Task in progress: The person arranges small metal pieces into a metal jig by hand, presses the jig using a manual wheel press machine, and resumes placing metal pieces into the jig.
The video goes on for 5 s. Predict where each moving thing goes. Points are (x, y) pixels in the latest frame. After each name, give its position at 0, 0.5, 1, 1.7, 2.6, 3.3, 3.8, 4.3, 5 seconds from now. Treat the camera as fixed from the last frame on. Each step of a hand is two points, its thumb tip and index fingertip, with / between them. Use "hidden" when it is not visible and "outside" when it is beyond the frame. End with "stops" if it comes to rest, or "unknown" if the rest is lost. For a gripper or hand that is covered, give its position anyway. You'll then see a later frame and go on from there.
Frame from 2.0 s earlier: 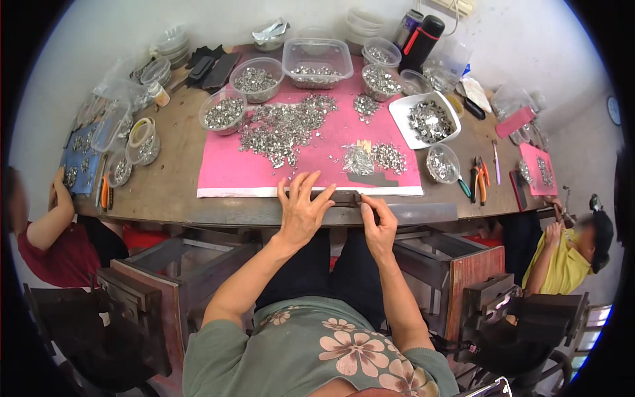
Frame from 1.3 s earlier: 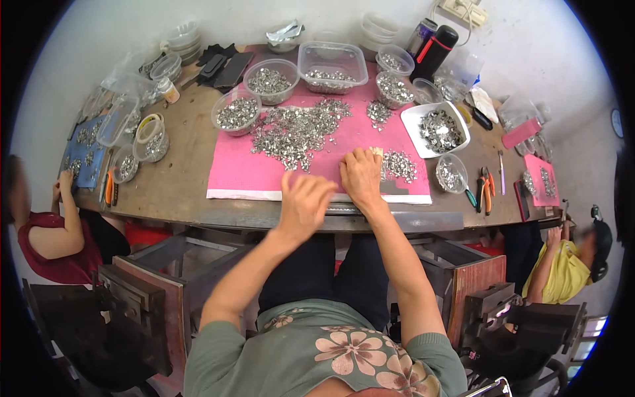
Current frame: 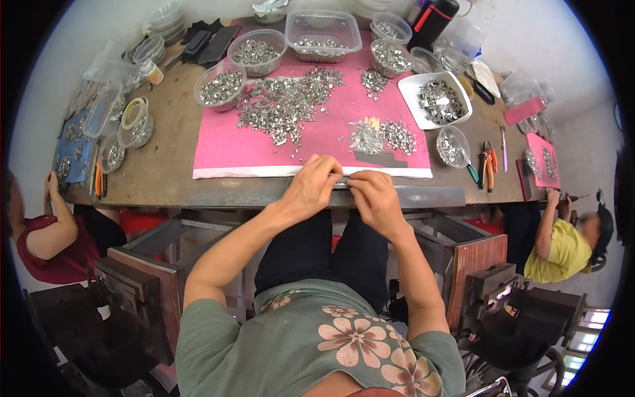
left hand: (336, 173)/(337, 170) (341, 182)/(341, 179) (341, 184)/(342, 179) (340, 185)/(341, 181) (317, 146)/(316, 141) (327, 111)/(326, 106) (328, 127)/(329, 124) (338, 181)/(340, 177) (330, 191)/(334, 177)
right hand: (358, 187)/(355, 180) (375, 175)/(370, 171) (374, 176)/(370, 171) (373, 176)/(369, 170) (371, 172)/(369, 166) (332, 149)/(333, 146) (355, 165)/(357, 162) (359, 175)/(360, 172) (353, 173)/(355, 171)

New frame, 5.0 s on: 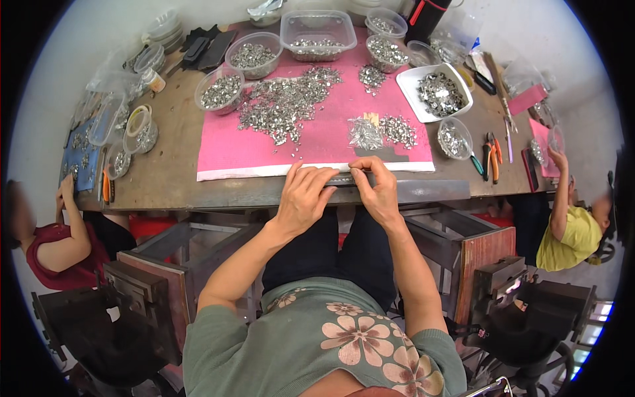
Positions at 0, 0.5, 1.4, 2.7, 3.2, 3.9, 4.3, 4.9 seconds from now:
dark metal jig bar: (333, 181) (309, 182) (307, 181) (329, 184) (324, 182) stops
left hand: (331, 188)/(335, 174) (309, 190)/(300, 166) (309, 189)/(301, 166) (306, 187)/(299, 170) (278, 152)/(273, 148) (302, 169)/(301, 168) (317, 180)/(317, 176) (322, 187)/(321, 180)
right hand: (353, 170)/(356, 167) (326, 180)/(327, 177) (324, 179)/(325, 176) (379, 96)/(383, 96) (360, 173)/(361, 170) (362, 180)/(361, 175) (364, 180)/(364, 175) (329, 153)/(326, 149)

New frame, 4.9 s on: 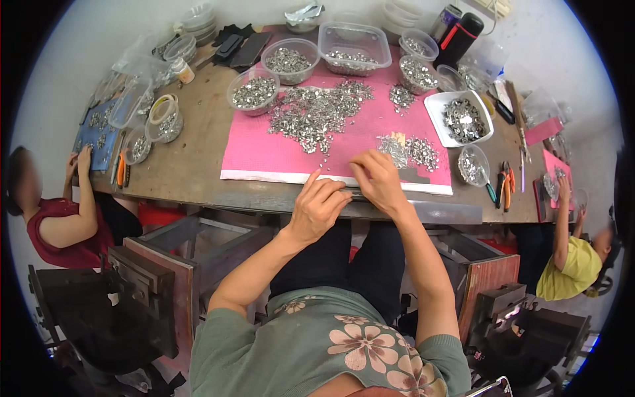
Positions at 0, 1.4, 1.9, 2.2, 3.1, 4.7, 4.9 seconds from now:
left hand: (345, 199)/(346, 193) (312, 169)/(310, 168) (310, 175)/(307, 170) (312, 177)/(310, 172) (312, 177)/(310, 173) (308, 173)/(307, 169) (306, 174)/(306, 171)
right hand: (355, 167)/(353, 163) (356, 178)/(358, 175) (356, 193)/(359, 191) (354, 191)/(357, 188) (354, 187)/(356, 186) (360, 176)/(359, 175) (340, 152)/(340, 147)

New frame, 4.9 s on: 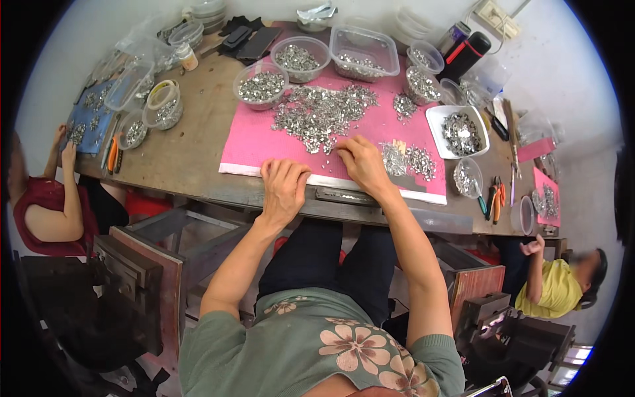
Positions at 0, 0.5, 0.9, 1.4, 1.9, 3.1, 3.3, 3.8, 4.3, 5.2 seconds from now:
left hand: (305, 173)/(305, 170) (323, 179)/(323, 178) (348, 195)/(348, 192) (341, 188)/(344, 181) (321, 147)/(320, 143) (304, 166)/(303, 163) (306, 168)/(305, 161) (302, 168)/(304, 163) (303, 173)/(304, 166) (325, 145)/(327, 140)
right hand: (339, 154)/(340, 149) (330, 146)/(334, 140) (331, 145)/(334, 142) (335, 145)/(332, 140) (338, 152)/(339, 148) (337, 158)/(340, 153) (343, 160)/(343, 154) (362, 196)/(365, 193) (366, 205)/(366, 199) (336, 150)/(342, 148)

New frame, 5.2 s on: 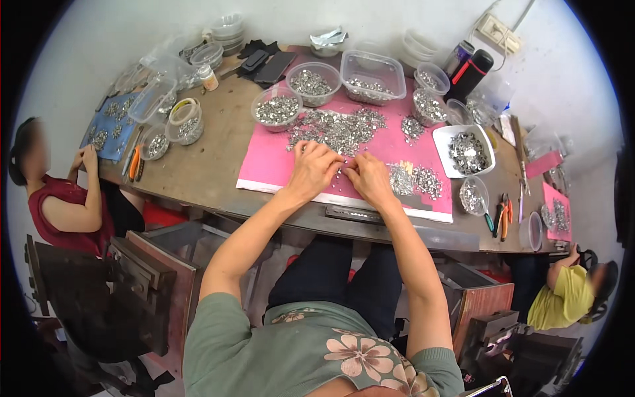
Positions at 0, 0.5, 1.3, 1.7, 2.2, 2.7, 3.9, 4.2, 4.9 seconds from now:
left hand: (337, 164)/(338, 160) (331, 161)/(330, 159) (320, 191)/(330, 188) (320, 186)/(323, 180) (321, 185)/(318, 182) (365, 211)/(365, 208) (379, 187)/(379, 182) (379, 188)/(377, 181) (369, 181)/(369, 177)
right hand: (347, 170)/(353, 168) (371, 187)/(373, 186) (371, 216)/(373, 213) (395, 209)/(396, 207) (396, 209)/(397, 208) (394, 208)/(396, 206) (393, 209)/(395, 208) (394, 208)/(395, 206) (381, 175)/(380, 171)

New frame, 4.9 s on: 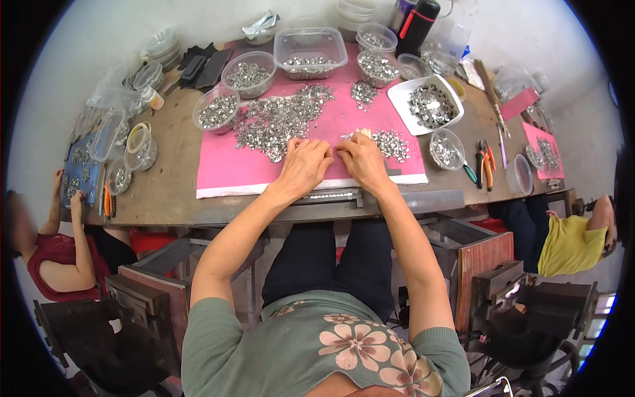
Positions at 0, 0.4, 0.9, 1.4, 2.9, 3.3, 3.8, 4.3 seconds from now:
dark metal jig bar: (326, 197) (326, 197) (326, 197) (326, 197) (326, 197) (326, 197) (324, 197) (342, 198)
left hand: (329, 161)/(327, 156) (341, 163)/(339, 157) (325, 168)/(327, 161) (333, 183)/(336, 174) (340, 201)/(354, 189) (330, 204)/(335, 193) (327, 204)/(329, 185) (330, 201)/(331, 183)
right hand: (341, 151)/(339, 147) (354, 170)/(355, 168) (350, 190)/(352, 189) (350, 192)/(352, 190) (349, 147)/(346, 143) (344, 142)/(345, 138) (345, 193)/(347, 190) (348, 192)/(348, 190)

